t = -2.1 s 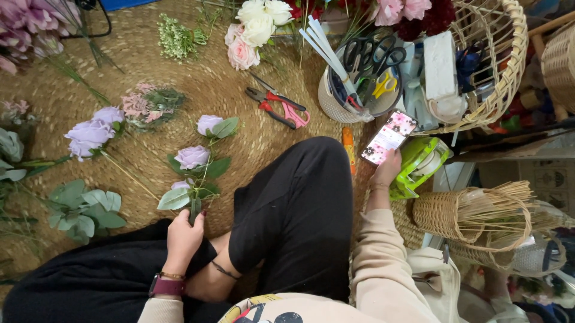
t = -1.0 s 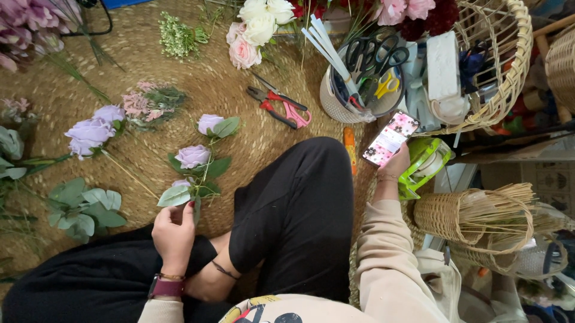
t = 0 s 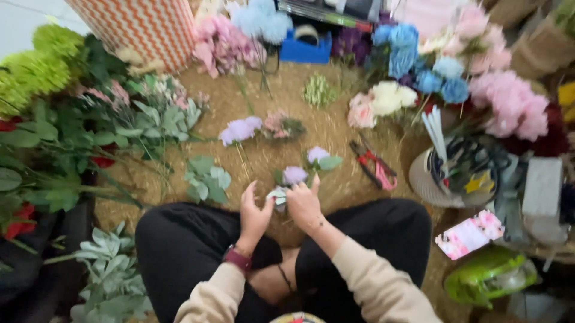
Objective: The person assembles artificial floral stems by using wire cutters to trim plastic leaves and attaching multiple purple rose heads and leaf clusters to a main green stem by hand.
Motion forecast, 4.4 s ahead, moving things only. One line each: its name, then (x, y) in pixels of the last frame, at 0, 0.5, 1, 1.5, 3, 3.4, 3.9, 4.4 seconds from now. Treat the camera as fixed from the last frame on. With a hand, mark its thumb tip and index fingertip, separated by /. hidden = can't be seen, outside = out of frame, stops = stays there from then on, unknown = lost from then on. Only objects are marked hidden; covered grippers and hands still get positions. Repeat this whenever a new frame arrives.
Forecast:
purple rose on thin stem: (267, 189) (265, 187) (237, 179) (232, 180) (245, 181) (252, 184) (239, 183) (247, 185)
green rose leaf cluster: (278, 196) (286, 180) (283, 188) (285, 187) (268, 189) (273, 188) (265, 186) (268, 187)
pale green bud sprig: hidden (271, 214) (246, 200) (244, 199) (256, 211) (264, 211) (254, 208) (260, 212)
left hand: (272, 198)/(257, 180) (275, 196)/(261, 178) (245, 182)/(227, 172) (240, 181)/(223, 177) (251, 189)/(231, 178) (255, 194)/(235, 181) (247, 188)/(227, 182) (254, 194)/(231, 183)
right hand: (291, 195)/(288, 193) (281, 202)/(282, 198) (285, 202)/(284, 200) (293, 198)/(289, 196) (292, 200)/(289, 198) (296, 196)/(295, 195) (290, 190)/(285, 189) (287, 195)/(286, 194)

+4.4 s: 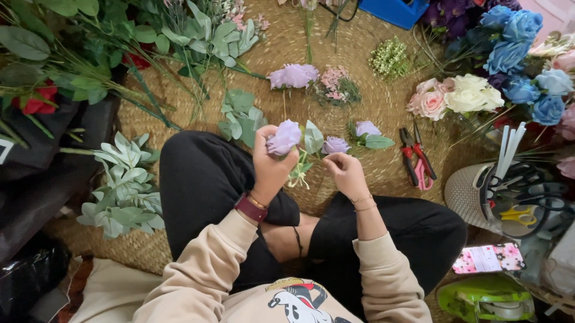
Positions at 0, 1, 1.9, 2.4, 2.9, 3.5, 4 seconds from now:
purple rose on thin stem: (284, 137) (256, 128) outside (94, 141) (151, 104) (256, 118) (315, 146)
green rose leaf cluster: (309, 147) (296, 141) (163, 173) hidden hidden (149, 178) (149, 178)
pale green bud sprig: (298, 172) (276, 147) outside (143, 170) (286, 137) (452, 38) hidden
left hand: (297, 151)/(277, 132) (270, 129)/(253, 124) outside (127, 141)/(91, 130) (182, 104)/(132, 94) (269, 125)/(252, 112) (323, 160)/(309, 135)
right hand: (324, 162)/(323, 161) (144, 188)/(132, 189) (154, 180)/(160, 177) (138, 157)/(135, 157) (273, 144)/(275, 137) (441, 75)/(472, 60) (327, 171)/(321, 158)

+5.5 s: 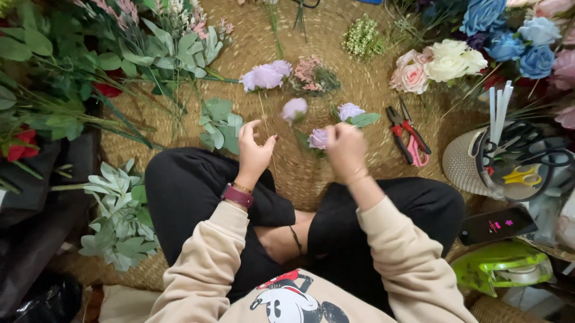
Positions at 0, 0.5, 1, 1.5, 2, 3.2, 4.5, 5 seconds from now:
purple rose on thin stem: (294, 109) (311, 118) stops
purple rose on thin stem: (319, 138) (346, 102) (316, 130) (247, 136) (191, 178) (66, 259) (75, 266) (52, 278)
purple rose with leaves: (350, 111) (335, 123) (314, 180) (351, 177) stops
green rose leaf cluster: hidden (368, 102) (344, 125) (274, 125) (214, 170) (55, 225) (72, 229) (34, 249)
pale green bud sprig: hidden hidden hidden (242, 84) (179, 121) outside outside outside
left hand: (274, 136)/(259, 120) (296, 141)/(278, 118) (333, 142)/(313, 112) (269, 141)/(237, 120) (220, 185)/(179, 161) (91, 260)/(31, 263) (100, 266)/(45, 269) (74, 285)/(16, 288)
right hand: (331, 128)/(334, 135) (353, 129)/(349, 131) (330, 158)/(328, 155) (390, 144)/(381, 130) (244, 183)/(239, 181) (199, 188)/(195, 187) (194, 181)/(187, 183) (181, 166)/(173, 172)

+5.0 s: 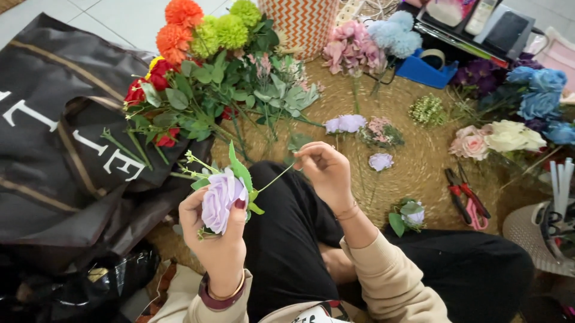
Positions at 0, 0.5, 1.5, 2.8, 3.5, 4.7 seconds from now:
purple rose on thin stem: (224, 199) (223, 203) (167, 197) (66, 219) (296, 172) (427, 138)
green rose leaf cluster: (236, 170) (240, 171) (193, 173) (246, 177) hidden hidden
pale green bud sprig: (198, 166) (194, 167) (158, 160) (15, 189) (295, 152) hidden
left hand: (238, 205)/(212, 194) (242, 208)/(214, 198) (194, 198)/(165, 192) (105, 198)/(70, 218) (301, 191)/(284, 170) (387, 174)/(375, 152)
right hand: (303, 157)/(299, 159) (291, 166)/(291, 167) (241, 209)/(230, 207) (263, 186)/(263, 185) (305, 185)/(298, 180) (406, 184)/(394, 172)

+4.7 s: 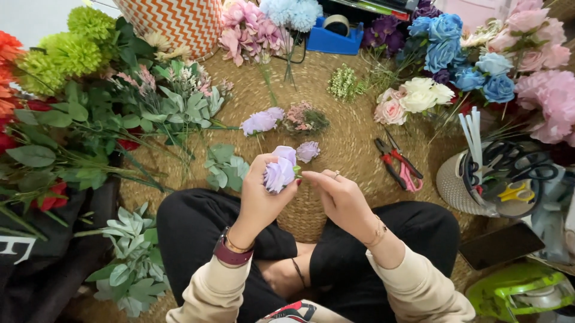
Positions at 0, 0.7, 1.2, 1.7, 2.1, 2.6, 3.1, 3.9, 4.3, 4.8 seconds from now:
purple rose on thin stem: (280, 170) (288, 176) (268, 162) (279, 138) stops
purple rose with leaves: (351, 197) (351, 197) (351, 197) (351, 197) (351, 197) (336, 188) (304, 174) (250, 156) (251, 158) (274, 189)
left hand: (297, 181)/(278, 161) (298, 194)/(283, 171) (275, 164)/(243, 131) (259, 170)/(252, 166) (290, 244)/(306, 234) (292, 212)/(307, 213) (314, 194)/(307, 188) (297, 182)/(298, 180) (254, 210)/(206, 149) (289, 207)/(278, 172)
right hand: (319, 185)/(302, 177) (319, 196)/(311, 199) (297, 189)/(292, 187) (283, 171)/(284, 169) (342, 177)/(359, 173) (334, 197)/(326, 176) (319, 187)/(313, 165) (313, 205)/(313, 198) (329, 193)/(328, 192) (301, 205)/(303, 191)

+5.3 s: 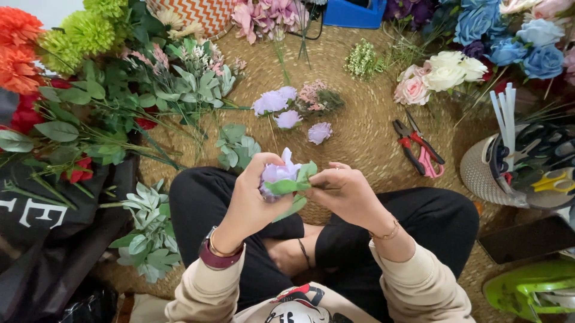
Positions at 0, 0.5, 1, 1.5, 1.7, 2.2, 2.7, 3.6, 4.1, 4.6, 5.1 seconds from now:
purple rose with leaves: (279, 176) (284, 185) (279, 177) (279, 179) (277, 188) (278, 189) (281, 190) (282, 218) (284, 212) (278, 227) (282, 227)
left hand: (290, 194)/(282, 165) (292, 205)/(301, 177) (288, 198)/(292, 171) (291, 186)/(289, 168) (284, 164)/(285, 149) (293, 201)/(304, 184) (298, 209)/(304, 193) (301, 204)/(303, 191) (292, 183)/(300, 192) (296, 217)/(299, 203) (283, 193)/(299, 189)
right hand: (305, 193)/(309, 185) (310, 193)/(308, 187) (321, 196)/(319, 189) (324, 183)/(324, 176) (316, 185)/(314, 176) (316, 186)/(313, 185) (306, 190)/(311, 189) (314, 178)/(310, 187) (322, 181)/(319, 176) (312, 213)/(312, 204) (327, 215)/(325, 203)

